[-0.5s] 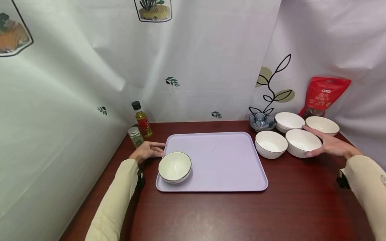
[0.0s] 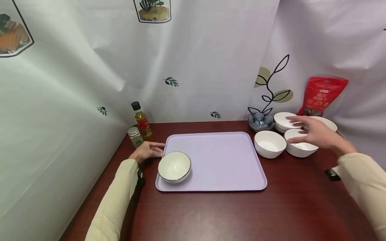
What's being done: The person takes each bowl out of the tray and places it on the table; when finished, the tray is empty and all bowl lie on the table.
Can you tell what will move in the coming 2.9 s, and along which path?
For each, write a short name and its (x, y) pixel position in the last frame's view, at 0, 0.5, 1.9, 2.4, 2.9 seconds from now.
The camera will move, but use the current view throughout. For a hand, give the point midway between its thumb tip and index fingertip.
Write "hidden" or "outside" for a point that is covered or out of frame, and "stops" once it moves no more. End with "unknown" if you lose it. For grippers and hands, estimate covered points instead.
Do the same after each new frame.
right hand: (287, 131) (212, 146) (179, 160) (186, 154) unknown

